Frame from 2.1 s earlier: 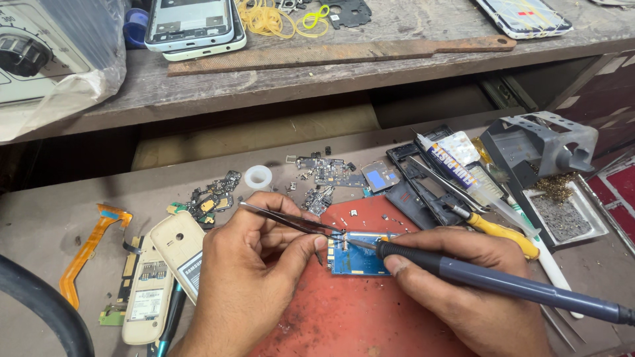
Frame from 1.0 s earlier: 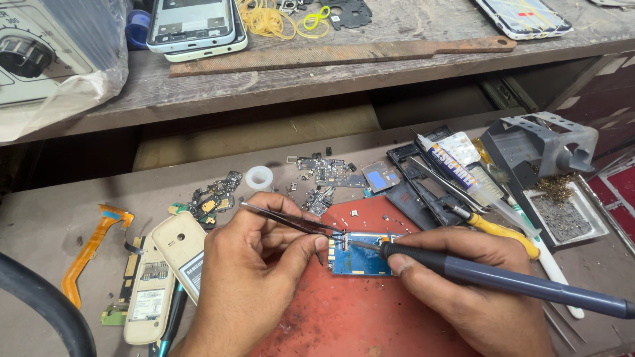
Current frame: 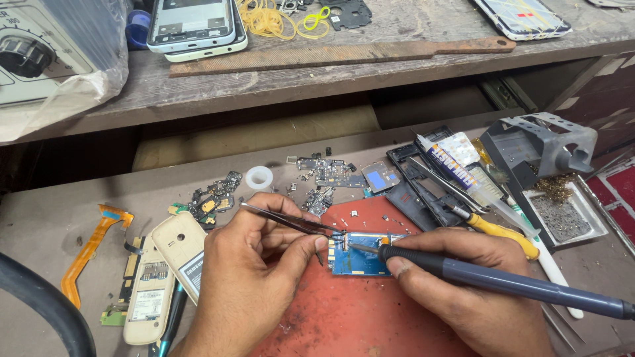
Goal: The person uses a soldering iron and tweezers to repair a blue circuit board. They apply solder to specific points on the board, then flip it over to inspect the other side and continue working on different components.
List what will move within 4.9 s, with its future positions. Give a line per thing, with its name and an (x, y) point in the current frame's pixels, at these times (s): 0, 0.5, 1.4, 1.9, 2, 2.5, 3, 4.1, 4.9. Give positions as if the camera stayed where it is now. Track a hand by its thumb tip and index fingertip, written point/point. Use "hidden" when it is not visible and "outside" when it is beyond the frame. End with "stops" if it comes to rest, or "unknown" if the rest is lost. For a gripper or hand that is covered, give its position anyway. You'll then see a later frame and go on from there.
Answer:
blue-grey soldering iron: (493, 281) (494, 280) (495, 279) (497, 282) (496, 281) (496, 279) (498, 283) (507, 278) (561, 261)
black tweezers with silver end: (291, 220) (291, 220) (291, 220) (291, 221) (292, 221) (292, 221) (292, 221) (293, 222) (245, 183)
left hand: (314, 239)/(300, 214) (313, 238)/(298, 212) (313, 239)/(298, 213) (315, 240)/(301, 214) (315, 240)/(301, 215) (315, 240)/(301, 214) (316, 240)/(301, 213) (315, 241)/(301, 217) (285, 195)/(286, 174)
right hand: (397, 269)/(399, 248) (401, 269)/(404, 250) (401, 269)/(403, 250) (399, 272)/(402, 253) (401, 271)/(404, 252) (402, 269)/(403, 250) (400, 270)/(402, 251) (415, 262)/(411, 246) (492, 234)/(494, 215)

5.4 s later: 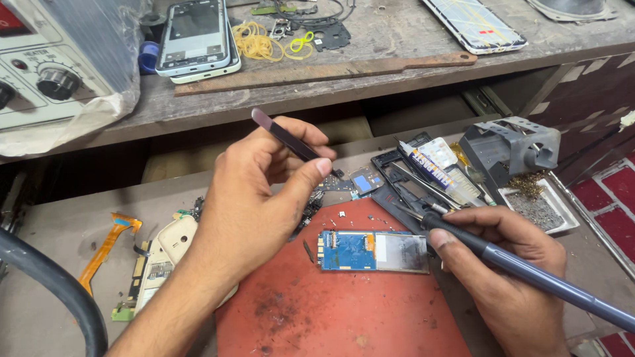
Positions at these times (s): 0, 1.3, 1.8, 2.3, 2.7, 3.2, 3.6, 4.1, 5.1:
black tweezers with silver end: (293, 143) (365, 159) (319, 166) (284, 144) (323, 176) (299, 193) (308, 196) stops
metal shield plate with blue patch: (366, 181) hidden hidden (302, 152) (326, 169) (355, 190) stops
left hand: (323, 163)/(322, 144) (346, 172)/(354, 160) (304, 175)/(310, 156) (281, 151)/(293, 128) (323, 184)/(333, 161) (284, 200)/(304, 175) (286, 195)/(303, 178) (288, 191)/(299, 178) (290, 179)/(310, 157)

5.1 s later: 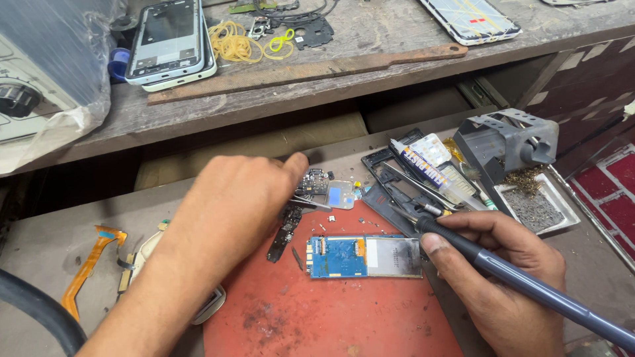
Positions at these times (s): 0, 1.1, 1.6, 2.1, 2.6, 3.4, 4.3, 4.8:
black tweezers with silver end: (297, 199) (291, 203) (304, 147) (261, 182) (259, 188) (257, 186) (296, 235) (289, 227)
long narrow black circuit board: (286, 230) (286, 230) (286, 230) (286, 230) (286, 230) (286, 230) (272, 255) (279, 238)
left hand: (272, 185)/(293, 161) (274, 209)/(296, 164) (290, 169)/(304, 151) (272, 198)/(266, 175) (264, 201)/(267, 184) (258, 196)/(262, 184) (312, 252)/(300, 238) (304, 234)/(296, 215)

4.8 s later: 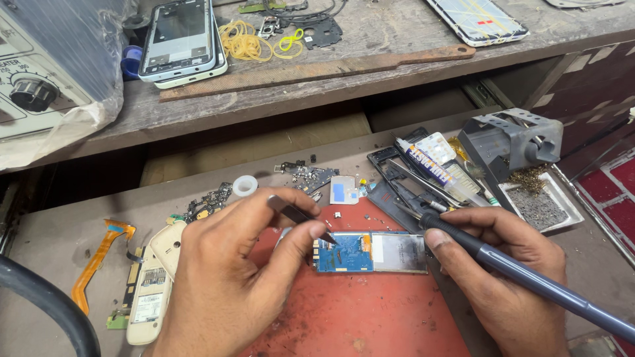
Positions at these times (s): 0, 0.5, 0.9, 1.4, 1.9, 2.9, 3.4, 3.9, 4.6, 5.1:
blue-grey soldering iron: (515, 271) (514, 270) (491, 280) (436, 287) (425, 285) (429, 295) (429, 294) (432, 282) (432, 286) (432, 288)
black tweezers with silver end: (302, 218) (303, 240) (301, 249) (303, 258) (284, 217) (291, 236) (291, 235) (263, 230) (262, 250) (262, 256)
blue circuit board with display: (370, 252) (370, 252) (368, 252) (355, 255) (351, 256) (353, 257) (353, 257) (340, 253) stops
long narrow black circuit board: (286, 237) (290, 228) (293, 223) stops
left hand: (316, 225)/(308, 207) (320, 247)/(324, 221) (323, 279)/(315, 232) (337, 292)/(323, 236) (293, 228)/(303, 217) (308, 245)/(300, 241) (305, 244)/(297, 237) (279, 236)/(273, 227) (282, 247)/(273, 245) (281, 254)/(268, 250)
right hand: (435, 239)/(443, 218) (435, 239)/(442, 218) (420, 255)/(424, 227) (374, 261)/(374, 224) (372, 264)/(373, 231) (374, 268)/(375, 233) (375, 268)/(376, 234) (376, 254)/(378, 208) (378, 261)/(382, 229) (378, 261)/(382, 229)

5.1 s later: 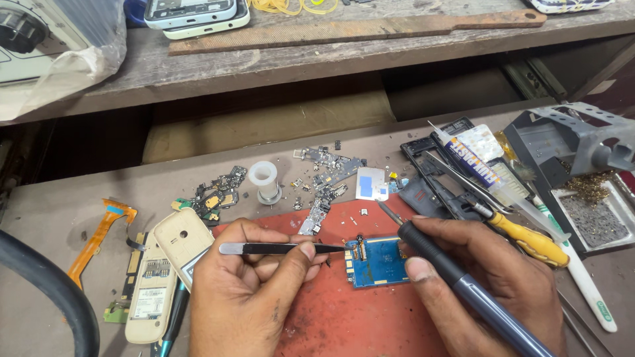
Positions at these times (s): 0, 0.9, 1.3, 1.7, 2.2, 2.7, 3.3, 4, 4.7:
blue-grey soldering iron: (480, 302) (472, 311) (474, 316) (471, 323) (469, 323) (479, 318) (472, 318) stops
right hand: (414, 265)/(420, 227) (415, 281)/(417, 239) (410, 284)/(415, 245) (411, 290)/(413, 252) (405, 300)/(404, 267) (415, 291)/(415, 258) (403, 293)/(406, 261) (403, 294)/(406, 263) (402, 298)/(405, 264)

